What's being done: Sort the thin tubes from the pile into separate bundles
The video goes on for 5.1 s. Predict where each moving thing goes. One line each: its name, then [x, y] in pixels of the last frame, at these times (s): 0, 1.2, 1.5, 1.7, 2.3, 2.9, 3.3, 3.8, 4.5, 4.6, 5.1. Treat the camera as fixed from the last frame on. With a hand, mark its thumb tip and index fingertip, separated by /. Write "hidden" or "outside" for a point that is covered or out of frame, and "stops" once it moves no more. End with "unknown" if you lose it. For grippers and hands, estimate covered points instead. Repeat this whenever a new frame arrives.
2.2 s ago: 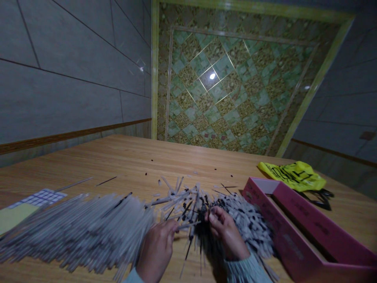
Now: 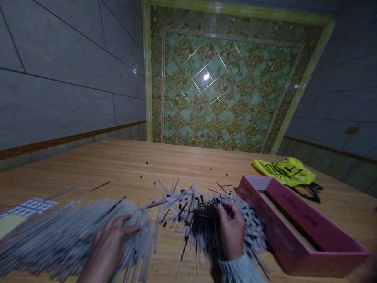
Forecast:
left hand: [112, 244]/[138, 227] [165, 238]/[169, 245] [162, 237]/[167, 241] [157, 235]/[165, 232] [155, 237]/[162, 237] [150, 238]/[163, 234] [168, 242]/[170, 249] [163, 243]/[168, 245] [159, 245]/[160, 247] [159, 245]/[159, 248] [157, 242]/[159, 245]
right hand: [221, 205]/[221, 206] [209, 214]/[209, 219] [208, 237]/[200, 233] [210, 240]/[200, 234] [200, 235]/[196, 237] [235, 202]/[232, 199] [213, 207]/[210, 205] [176, 215]/[175, 214] [184, 208]/[182, 210] [195, 205]/[193, 208] [197, 213]/[196, 217]

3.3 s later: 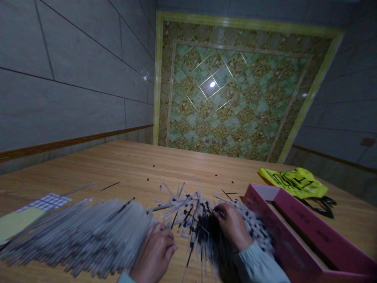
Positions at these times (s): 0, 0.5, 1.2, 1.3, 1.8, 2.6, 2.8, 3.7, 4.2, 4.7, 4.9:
left hand: [175, 246]/[177, 253] [170, 247]/[174, 249] [165, 249]/[166, 251] [165, 248]/[166, 251] [163, 245]/[165, 248] [165, 245]/[165, 248] [164, 245]/[165, 249] [160, 241]/[164, 247] [162, 246]/[164, 250] [167, 245]/[167, 250] [167, 245]/[168, 252]
right hand: [220, 214]/[216, 212] [182, 220]/[181, 219] [190, 213]/[188, 215] [201, 211]/[199, 213] [203, 219]/[202, 223] [194, 220]/[192, 224] [215, 225]/[213, 231] [157, 268]/[158, 264] [200, 241]/[197, 239] [221, 213]/[220, 215] [193, 222]/[190, 222]

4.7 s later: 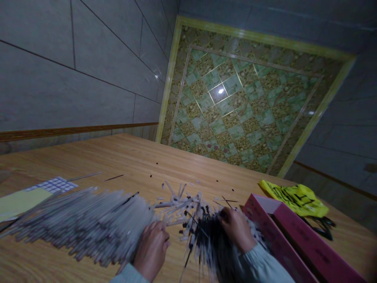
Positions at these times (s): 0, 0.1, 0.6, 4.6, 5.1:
translucent thin tube: hidden hidden hidden [171, 199] [162, 207]
left hand: [167, 243]/[167, 248] [168, 243]/[168, 250] [170, 242]/[172, 248] [182, 212]/[179, 212] [173, 217]/[171, 215]
right hand: [222, 219]/[221, 220] [195, 224]/[191, 224] [179, 216]/[175, 213] [187, 244]/[179, 245] unknown

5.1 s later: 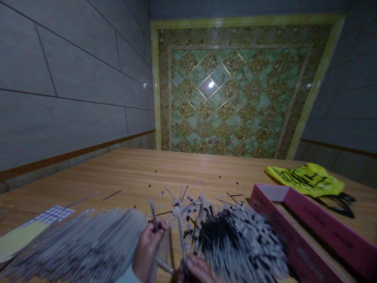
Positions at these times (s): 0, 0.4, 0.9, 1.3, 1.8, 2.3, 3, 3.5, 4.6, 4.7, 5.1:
translucent thin tube: [173, 236] [170, 236] [178, 239] [177, 239] [173, 236] [175, 238] [165, 230] [188, 260] [175, 234] stops
translucent thin tube: [155, 219] [157, 225] [160, 232] [159, 231] [156, 233] [161, 231] [150, 231] [172, 244] [156, 229] stops
left hand: [167, 228]/[166, 226] [179, 236]/[182, 235] [181, 239]/[185, 240] [179, 238]/[181, 241] [178, 234]/[181, 243] [179, 240]/[180, 244] [170, 229]/[172, 238] [188, 267]/[190, 280] [176, 235]/[178, 234] stops

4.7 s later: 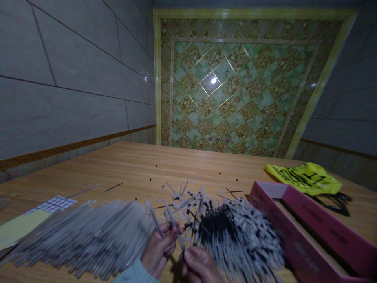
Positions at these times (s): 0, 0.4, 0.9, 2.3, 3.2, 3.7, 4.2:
translucent thin tube: [156, 222] [156, 221] [156, 222] [153, 219] [151, 220] [155, 220] [165, 223]
left hand: [178, 227]/[179, 226] [178, 227]/[178, 228] [178, 226]/[178, 228] [175, 224]/[176, 229] [172, 219]/[174, 226] [177, 223]/[178, 228] [188, 235]/[186, 238]
right hand: [188, 251]/[182, 265] [187, 249]/[185, 258] [188, 247]/[184, 259] [183, 256]/[189, 260] [215, 275]/[223, 282] [235, 232]/[240, 241] [182, 249]/[178, 254]

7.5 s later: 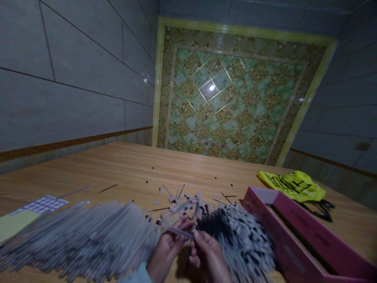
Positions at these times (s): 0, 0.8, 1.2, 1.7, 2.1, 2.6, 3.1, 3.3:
translucent thin tube: [176, 230] [176, 233] [173, 229] [164, 226] [177, 236] [187, 264] [175, 232] [175, 231]
left hand: [184, 233]/[187, 220] [182, 231]/[184, 240] [180, 227]/[180, 233] [171, 223]/[170, 226] [183, 232]/[184, 238] [189, 251]/[194, 271] [184, 233]/[185, 233] [182, 233]/[182, 232]
right hand: [196, 230]/[195, 237] [179, 255]/[176, 266] [185, 248]/[176, 262] [176, 274]/[179, 282] [199, 239]/[200, 251] [205, 231]/[203, 238] [195, 239]/[191, 248] [193, 243]/[190, 259]

